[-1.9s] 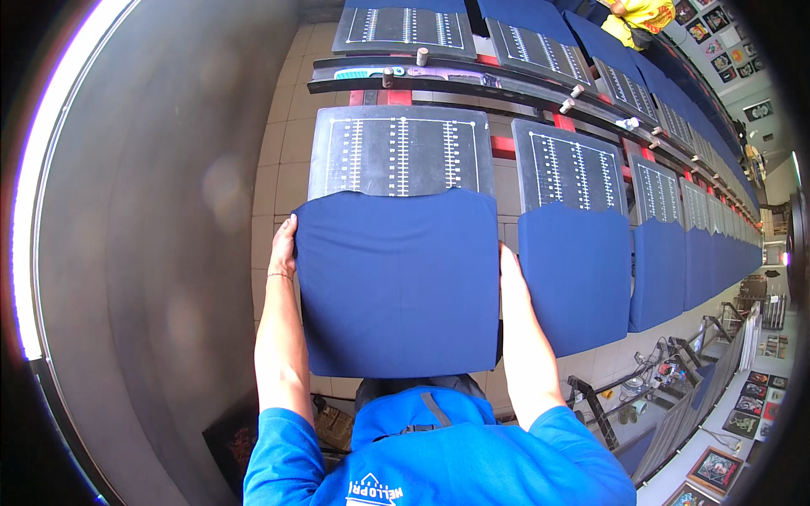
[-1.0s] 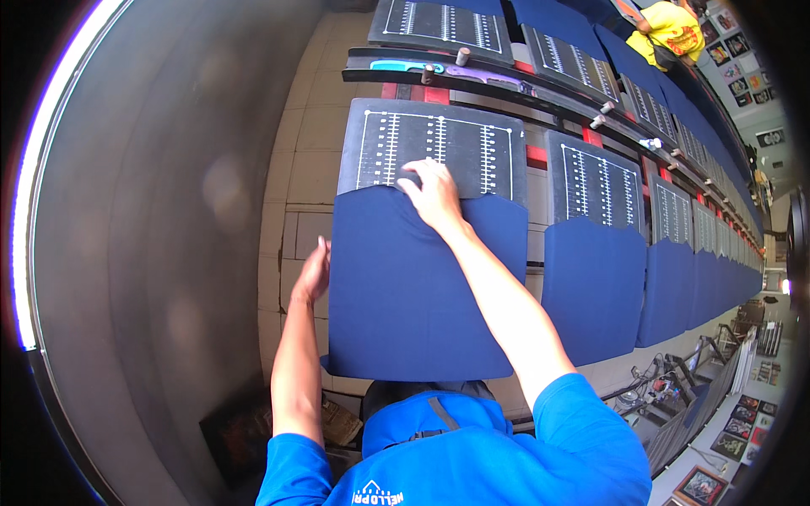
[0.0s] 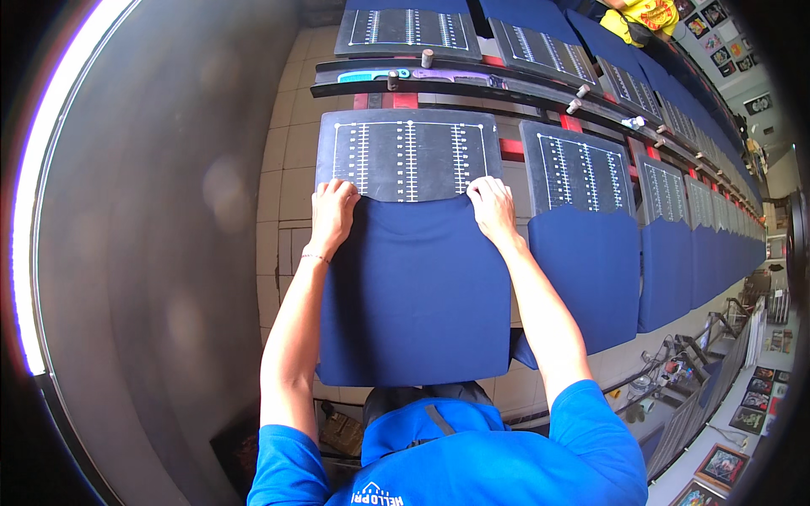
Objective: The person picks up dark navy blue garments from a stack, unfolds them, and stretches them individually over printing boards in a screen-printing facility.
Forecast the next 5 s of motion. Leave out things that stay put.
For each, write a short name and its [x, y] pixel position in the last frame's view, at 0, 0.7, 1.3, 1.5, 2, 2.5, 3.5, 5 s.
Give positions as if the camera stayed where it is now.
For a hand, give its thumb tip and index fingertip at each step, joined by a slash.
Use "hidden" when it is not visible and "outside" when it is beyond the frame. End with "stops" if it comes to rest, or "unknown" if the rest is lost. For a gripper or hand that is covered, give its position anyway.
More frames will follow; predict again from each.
navy blue garment: [415, 291] [417, 290] [413, 292] [411, 294] [401, 304] [396, 303] [399, 299] [412, 292]
left hand: [356, 197]/[353, 193] [364, 195]/[359, 188] [309, 318]/[336, 323] [309, 351]/[323, 347] [281, 348]/[282, 343] [280, 348]/[278, 348] [266, 342]/[267, 346] [315, 260]/[334, 261]
right hand: [471, 192]/[474, 188] [477, 189]/[485, 182] [516, 297]/[495, 302] [505, 340]/[490, 335] [524, 351]/[512, 346] [526, 352]/[516, 343] [518, 358]/[513, 352] [510, 249]/[485, 256]

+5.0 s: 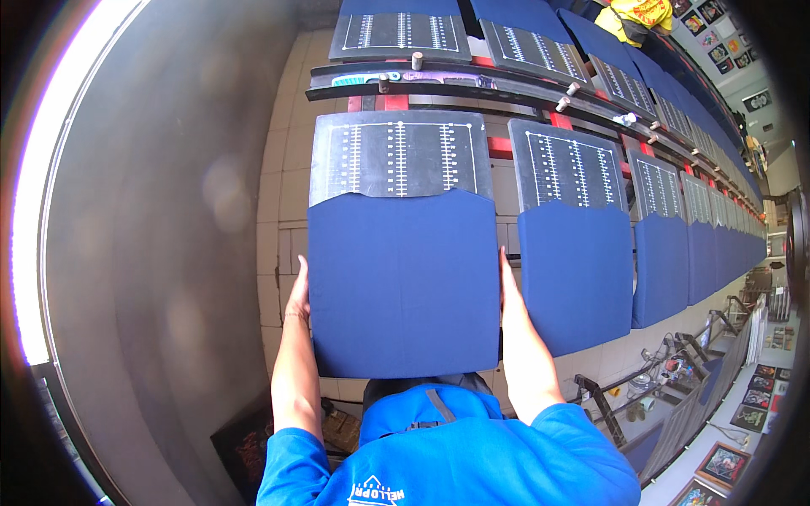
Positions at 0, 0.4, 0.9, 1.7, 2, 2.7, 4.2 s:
navy blue garment: hidden hidden hidden [629, 462] [629, 462] [629, 462] outside
left hand: [312, 256]/[330, 257] [309, 236]/[316, 231] [301, 330]/[322, 331] [342, 375]/[340, 378] [410, 381]/[405, 374] [545, 409]/[541, 401] [658, 481]/[652, 486]
right hand: [501, 246]/[478, 252] [499, 221]/[477, 229] [502, 324]/[479, 327] [468, 395]/[467, 402] [499, 387]/[493, 389] [567, 435]/[561, 435] outside

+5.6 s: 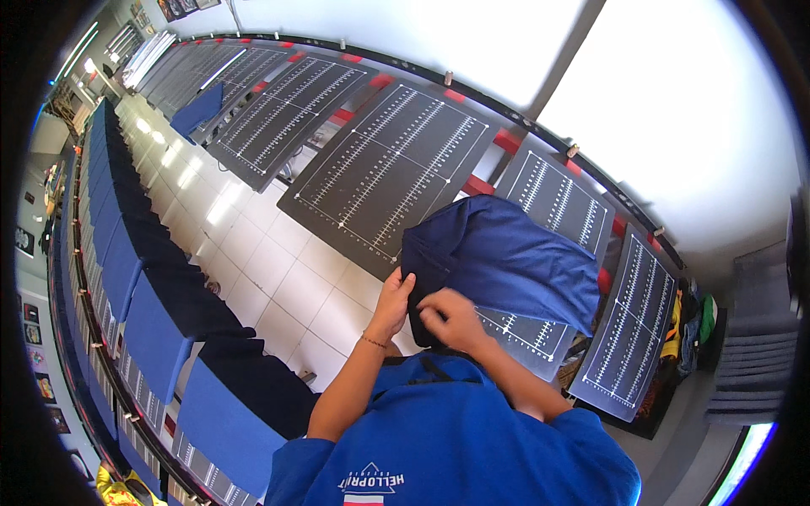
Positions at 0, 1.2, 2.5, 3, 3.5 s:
navy blue garment: [500, 259] [515, 267] [410, 114] [325, 117] [403, 192]
left hand: [415, 274]/[424, 265] [432, 281]/[441, 263] [164, 50]/[168, 53] outside [407, 162]/[416, 120]
right hand: [426, 310]/[428, 305] [452, 277]/[443, 279] unknown

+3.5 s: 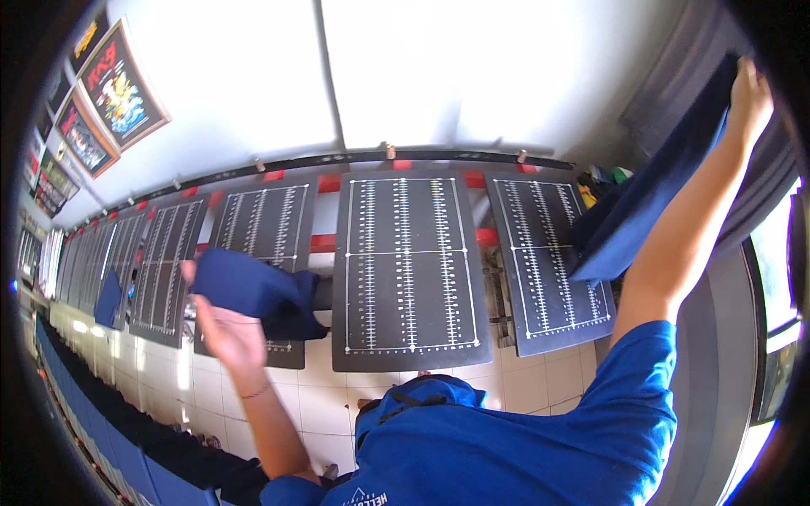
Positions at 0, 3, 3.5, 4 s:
navy blue garment: [257, 293] [231, 288] stops
navy blue garment: [658, 183] [345, 278] stops
left hand: [193, 299]/[189, 261] [169, 374]/[175, 367] [181, 440]/[188, 438] [115, 348]/[123, 345]
right hand: [727, 66]/[738, 74] [156, 331]/[159, 328] [128, 290]/[134, 282] [105, 286]/[108, 285]

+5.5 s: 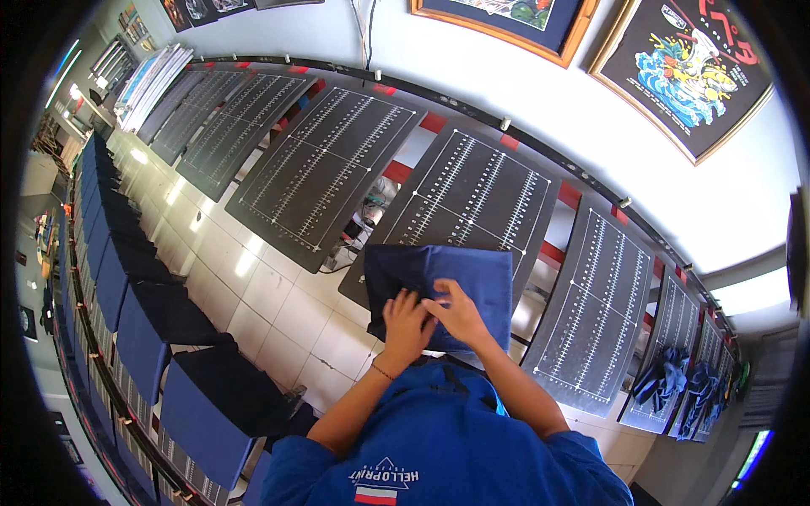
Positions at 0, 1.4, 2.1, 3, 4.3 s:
navy blue garment: [439, 293] [435, 291] [431, 290] [551, 195] [456, 246]
navy blue garment: hidden hidden [498, 279] [682, 297] [574, 313]
left hand: [431, 319]/[422, 308] [437, 295]/[434, 279] [356, 238]/[368, 231] outside [344, 231]/[342, 239]
right hand: [432, 301]/[439, 289] [444, 291]/[451, 288] [569, 283]/[569, 280] unknown

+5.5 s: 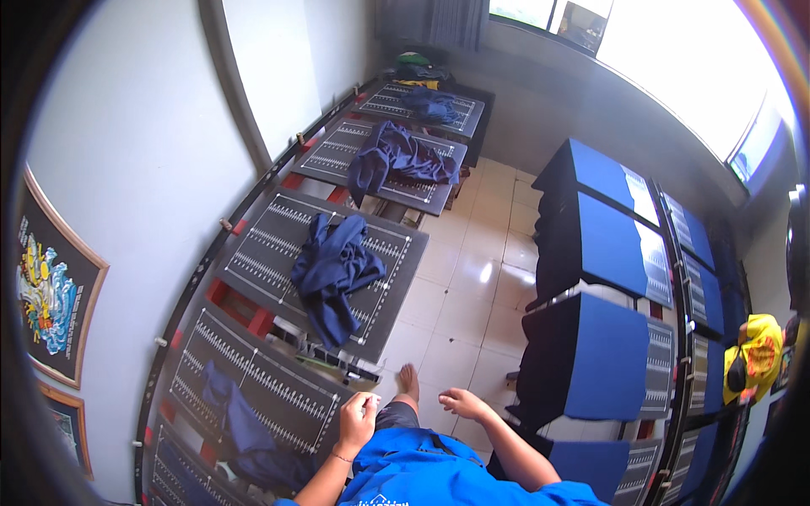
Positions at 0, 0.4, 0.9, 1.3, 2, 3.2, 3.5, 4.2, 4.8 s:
navy blue garment: [399, 158] [399, 158] [400, 157] [370, 136] [574, 456] outside hidden hidden [253, 466]
navy blue garment: [430, 105] [430, 105] [430, 105] [427, 97] [379, 107] [369, 195] stops
navy blue garment: [251, 436] [251, 436] [251, 436] [251, 436] [251, 436] [251, 436] [266, 437] outside outside
left hand: [371, 398]/[374, 398] [407, 231]/[405, 229] [380, 180]/[372, 174] [416, 193]/[372, 206] [656, 454]/[647, 495] unknown
right hand: [439, 397]/[440, 397] [477, 285]/[476, 289] [442, 133]/[447, 121] [428, 106]/[426, 106] [403, 45]/[405, 51] [237, 481]/[209, 464] [236, 442]/[232, 436] unknown

